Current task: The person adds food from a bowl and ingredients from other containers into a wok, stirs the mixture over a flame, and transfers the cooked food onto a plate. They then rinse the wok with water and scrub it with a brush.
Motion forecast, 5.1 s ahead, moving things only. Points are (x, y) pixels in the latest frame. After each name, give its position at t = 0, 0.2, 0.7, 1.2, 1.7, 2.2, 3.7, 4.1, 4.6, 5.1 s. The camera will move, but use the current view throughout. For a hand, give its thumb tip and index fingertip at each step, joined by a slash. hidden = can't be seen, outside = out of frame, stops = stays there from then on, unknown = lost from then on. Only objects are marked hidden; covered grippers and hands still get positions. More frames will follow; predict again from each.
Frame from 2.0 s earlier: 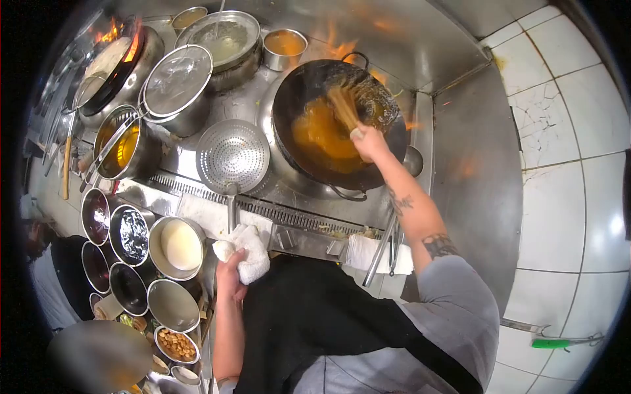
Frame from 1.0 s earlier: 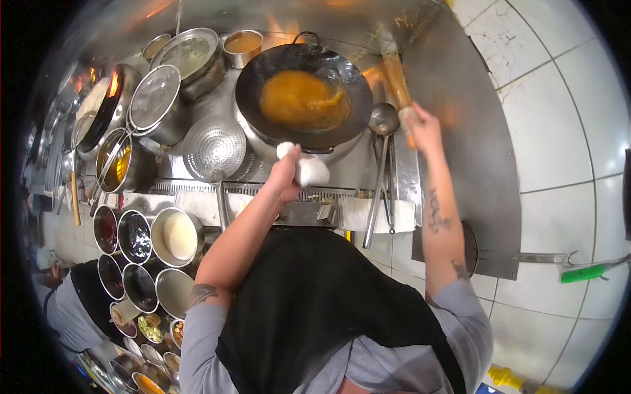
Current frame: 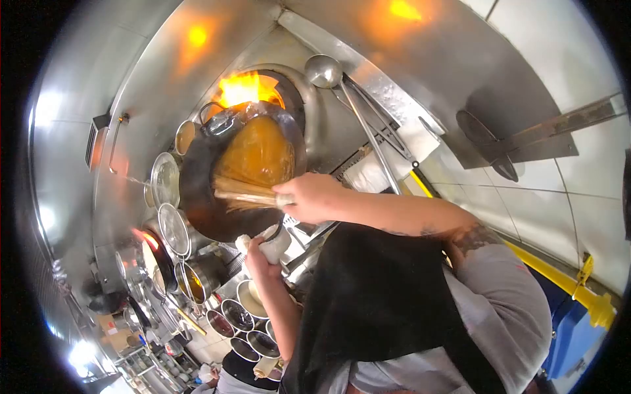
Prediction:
black wok: (243, 171) (242, 174) (235, 157) (229, 146) (252, 144) (243, 131) (246, 140) (246, 132) stops
bamboo wok brush: (252, 193) (250, 205) (252, 195) (244, 211) (333, 140) (336, 165) stops
white cloth: (270, 244) (270, 250) (256, 245) (233, 239) (271, 216) (270, 199) (268, 204) (273, 187) (268, 255) (273, 295)
long steel ladle: (359, 120) (359, 120) (359, 120) (359, 120) (359, 120) (358, 111) (164, 177) (234, 146) (168, 112) (164, 194)
left hand: (260, 237)/(261, 234) (261, 243)/(262, 242) (252, 240)/(245, 233) (242, 238)/(230, 226) (262, 208)/(265, 204) (253, 195)/(261, 191) (245, 204)/(260, 196) (259, 181)/(261, 178) (249, 259)/(258, 241) (264, 306)/(266, 288)
right hand: (289, 210)/(282, 191) (279, 215)/(276, 210) (274, 211)/(270, 197) (275, 213)/(271, 202) (353, 162)/(358, 143) (383, 169)/(384, 164) (156, 188)/(159, 188) (264, 174)/(256, 169) (210, 145)/(200, 127) (171, 203)/(172, 206)

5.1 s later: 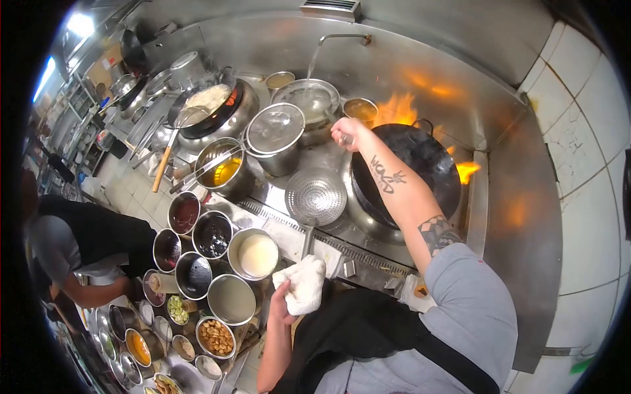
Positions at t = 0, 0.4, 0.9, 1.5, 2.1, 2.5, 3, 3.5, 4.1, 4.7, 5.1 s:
bamboo wok brush: (421, 289) (421, 289) (421, 289) (421, 289) (439, 261) (459, 203) (388, 175) (420, 203) (439, 169) (463, 165) (477, 222)
white cloth: (304, 284) (321, 271) (361, 265) (366, 269) (370, 264) (346, 263) (310, 272) (308, 267) (307, 262) (352, 260) (398, 238)
long steel ladle: (331, 116) (367, 109) (440, 183) (468, 235) (453, 263) stops
left hand: (288, 281)/(301, 270) (309, 264)/(319, 257) (355, 255)/(363, 256) (365, 264)/(367, 260) (371, 256)/(373, 255) (343, 257)/(345, 252) (309, 265)/(304, 257) (301, 270)/(297, 262) (300, 260)/(300, 252) (352, 257)/(350, 249) (397, 217)/(400, 223)
right hand: (332, 130)/(331, 132) (386, 114)/(385, 118) (463, 217)/(457, 208) (442, 295)/(457, 281) (421, 281)/(436, 270) (470, 232)/(472, 215) (395, 172)/(394, 171) (441, 199)/(439, 198) (446, 185)/(448, 180) (460, 185)/(468, 178) (470, 246)/(479, 240)

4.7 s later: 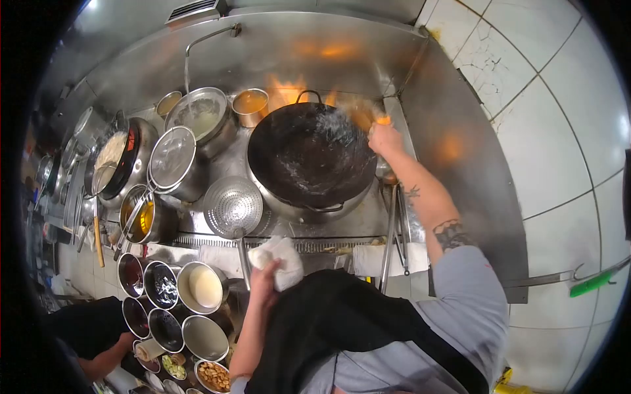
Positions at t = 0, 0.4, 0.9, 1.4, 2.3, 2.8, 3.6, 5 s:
black wok: (312, 156) (312, 155) (307, 162) (292, 177) (312, 154) (315, 164) (312, 152) (312, 152)
bamboo wok brush: (365, 120) (395, 175) (406, 217) (333, 211) (307, 217) (379, 223) (373, 237) (373, 237)
white cloth: (280, 262) (314, 220) (291, 225) (267, 255) (262, 222) (296, 228) (325, 254) (318, 260)
long steel ladle: (390, 225) (390, 225) (390, 225) (390, 225) (390, 225) (390, 225) (396, 153) (252, 112)
left hand: (277, 261)/(275, 251) (308, 201)/(317, 204) (311, 217)/(311, 213) (292, 248)/(286, 248) (298, 239)/(291, 220) (304, 221)/(303, 218) (322, 261)/(313, 245) (296, 266)/(291, 255)
right hand: (369, 141)/(377, 131) (401, 202)/(409, 191) (412, 254)/(419, 241) (353, 246)/(348, 230) (334, 240)/(326, 228) (379, 246)/(390, 231) (387, 220)/(388, 213) (268, 103)/(255, 116)

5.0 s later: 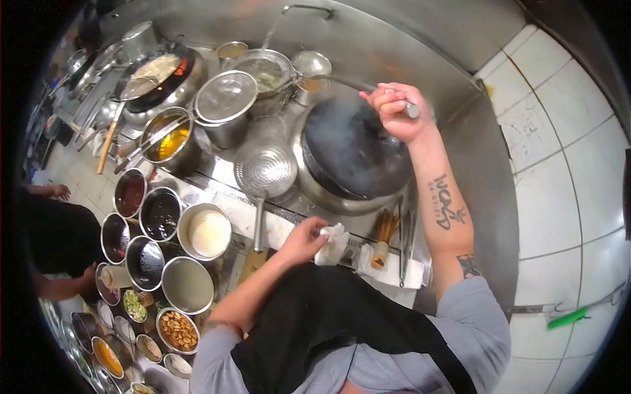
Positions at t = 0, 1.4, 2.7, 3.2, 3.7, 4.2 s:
long steel ladle: (353, 86) (279, 86) (415, 222) (400, 241) (394, 252) (394, 252)
left hand: (327, 237)/(325, 226) (267, 261)/(265, 254) (305, 352)/(303, 345) (270, 385)/(266, 379) (258, 391)/(256, 385) (273, 387)/(274, 381)
right hand: (384, 84)/(364, 89) (278, 97)/(281, 98) (391, 271)/(403, 257) (376, 282)/(391, 270) (358, 304)/(369, 300) (345, 336)/(343, 340)

